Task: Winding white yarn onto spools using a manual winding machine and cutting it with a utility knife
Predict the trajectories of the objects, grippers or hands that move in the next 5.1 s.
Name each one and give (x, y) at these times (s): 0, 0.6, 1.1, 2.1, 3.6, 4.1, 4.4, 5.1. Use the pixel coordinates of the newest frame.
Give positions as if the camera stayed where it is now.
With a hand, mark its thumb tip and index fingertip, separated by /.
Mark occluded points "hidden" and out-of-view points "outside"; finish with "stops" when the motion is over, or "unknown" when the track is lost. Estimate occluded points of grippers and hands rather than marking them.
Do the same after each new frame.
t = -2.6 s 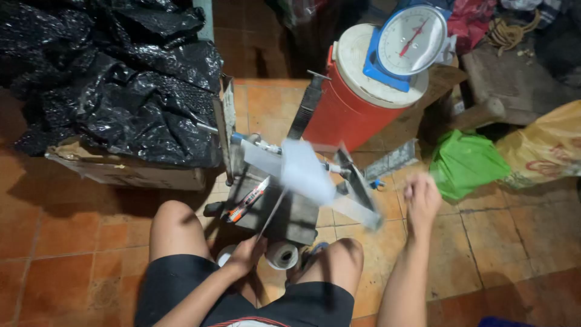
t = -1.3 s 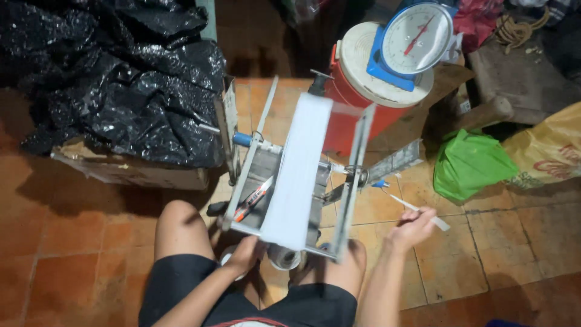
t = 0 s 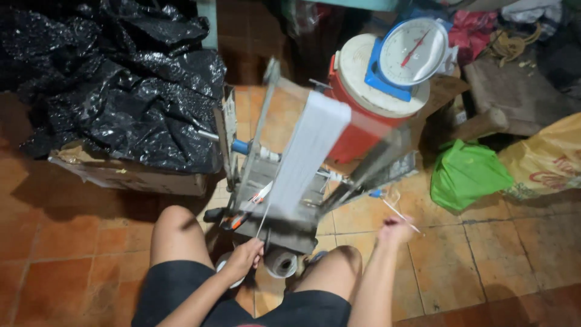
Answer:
metal winding reel frame: (300, 163) (302, 171) (300, 165) (305, 175) (304, 166) (299, 164) (298, 165) (307, 169)
white yarn skein: (307, 156) (302, 175) (297, 168) (310, 172) (314, 149) (306, 150) (304, 156) (306, 160)
thin white crank handle strip: (401, 216) (386, 198) (372, 205) hidden (365, 231) stops
left hand: (261, 243)/(260, 256) (259, 241)/(260, 246) (257, 255)/(252, 263) (256, 253)/(251, 244) (286, 187)/(283, 180) (290, 202)/(289, 184) (259, 234)/(262, 235) (241, 239)/(234, 225)
right hand: (400, 219)/(402, 217) (381, 192)/(386, 187) (372, 207)/(374, 212) (382, 210)/(377, 209) (295, 181)/(299, 178) (287, 177)/(291, 172) (289, 170)/(286, 173) (292, 170)/(284, 172)

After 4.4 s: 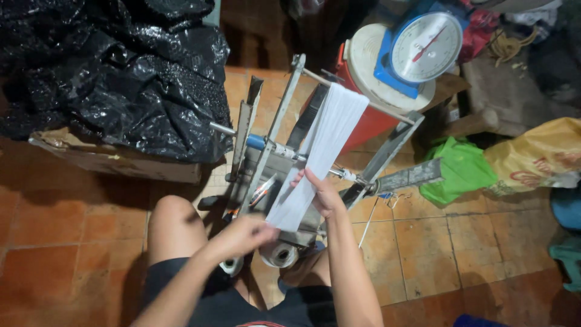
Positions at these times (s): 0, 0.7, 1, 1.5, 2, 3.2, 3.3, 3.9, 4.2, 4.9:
metal winding reel frame: (313, 163) (326, 171) stops
orange and black utility knife: (255, 197) (247, 211) (230, 258) (313, 179) (306, 175) (298, 172) (302, 173) (305, 176) (306, 176) (295, 173)
left hand: (273, 234)/(274, 235) (245, 233)/(237, 219) (214, 270)/(209, 267) (301, 182)/(299, 174) (287, 170)/(288, 168) (280, 166)/(282, 170) (285, 168)/(286, 171) (288, 166)/(288, 173) (292, 169)/(290, 176) (274, 166)/(274, 171)
right hand: (304, 168)/(299, 170) (308, 168)/(299, 170) (310, 172)/(299, 173) (301, 178)/(295, 175) (307, 177)/(301, 182) (302, 177)/(294, 181) (303, 177)/(295, 181) (305, 182)/(297, 185) stops

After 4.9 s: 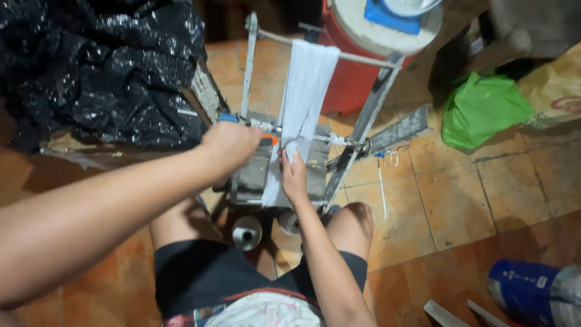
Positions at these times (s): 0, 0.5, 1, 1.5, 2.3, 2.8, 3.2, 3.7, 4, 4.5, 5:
white yarn skein: (300, 123) (300, 123) (304, 123) (300, 120) (300, 121) (302, 120) (301, 117) (301, 118) (303, 120) (295, 132) (300, 137)
orange and black utility knife: (266, 141) (277, 139) (266, 137) (261, 139) (268, 138) (258, 138) (265, 138) (256, 139) (257, 143) (229, 212) (245, 180)
left hand: (248, 137)/(249, 142) (263, 132)/(263, 140) (246, 134)/(250, 138) (244, 134)/(245, 141) (254, 134)/(254, 139) (243, 136)/(245, 140) (251, 134)/(253, 138) (240, 135)/(242, 140) (242, 138)/(243, 141) (219, 227)/(211, 215) (251, 193)/(239, 183)
right hand: (285, 150)/(280, 156) (287, 148)/(283, 156) (283, 147)/(279, 155) (285, 150)/(280, 157) (283, 150)/(279, 156) (284, 149)/(279, 156) (279, 152)/(276, 158) (279, 152)/(274, 162) (278, 156)/(275, 167) (293, 204)/(291, 218) (295, 219)/(293, 232)

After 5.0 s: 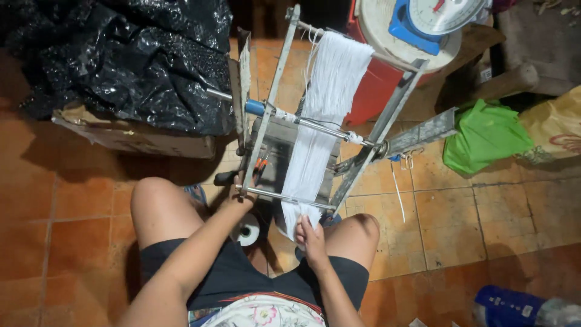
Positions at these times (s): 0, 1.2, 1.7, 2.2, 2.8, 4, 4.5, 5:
metal winding reel frame: (322, 127) (331, 136) (321, 131) stops
white yarn skein: (320, 134) (295, 182) (348, 197) (426, 211) (417, 195) (398, 200) (355, 191) (336, 193)
orange and black utility knife: (257, 171) hidden (275, 208) stops
left hand: (262, 184)/(251, 173) (286, 182)/(295, 157) (340, 215)/(348, 202) (256, 233)/(273, 216) (274, 220)/(281, 218) (273, 218)/(282, 185) (337, 188)/(334, 156) (366, 193)/(357, 170)
right hand: (305, 214)/(301, 227) (316, 194)/(312, 202) (421, 133)/(397, 136) outside outside/(562, 149) (495, 93)/(465, 111) (379, 132)/(362, 148) (332, 168)/(326, 180)

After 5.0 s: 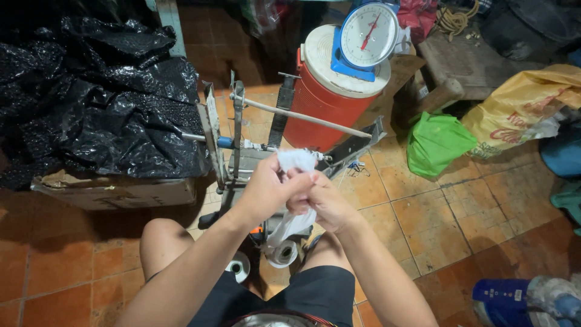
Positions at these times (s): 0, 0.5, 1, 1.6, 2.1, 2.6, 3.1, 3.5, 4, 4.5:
white yarn skein: (298, 191) (312, 185) (313, 199) (310, 176) (306, 178) (316, 195) (321, 183) (327, 146) (318, 129) (324, 120)
left hand: (317, 182)/(309, 168) (329, 208)/(321, 188) (307, 216)/(304, 212) (308, 193)/(308, 193) (314, 180)/(312, 184) (317, 202)/(314, 195) (305, 192)/(321, 165) (311, 165)/(317, 130) (297, 158)/(302, 140) (304, 185)/(290, 140)
right hand: (292, 173)/(290, 185) (318, 148)/(315, 160) (383, 202)/(383, 205) (305, 214)/(299, 217) (267, 249)/(268, 240) (295, 215)/(320, 157) (324, 208)/(321, 190) (334, 156)/(331, 136) (318, 142)/(317, 121) (334, 121)/(332, 103)

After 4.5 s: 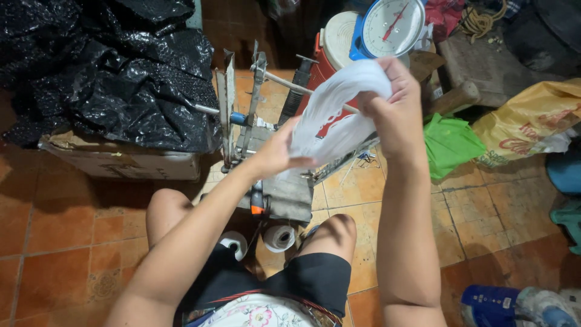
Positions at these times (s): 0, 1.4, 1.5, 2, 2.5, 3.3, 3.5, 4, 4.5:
white yarn skein: (350, 100) (386, 67) (394, 68) (382, 82) (382, 87) (333, 125) (334, 137) (357, 142) (389, 150)
left hand: (320, 165)/(309, 121) (308, 204)/(312, 208) (285, 210)/(295, 208) (263, 204)/(259, 211) (252, 216)/(249, 199) (343, 153)/(330, 66) (332, 149)/(337, 75) (362, 155)/(374, 85) (398, 153)/(420, 91)
right hand: (363, 101)/(364, 81) (413, 49)/(422, 22) (418, 60)/(426, 26) (402, 70)/(408, 52) (402, 76)/(413, 51) (342, 129)/(340, 105) (337, 140)/(345, 111) (370, 150)/(369, 114) (357, 161)/(356, 128)

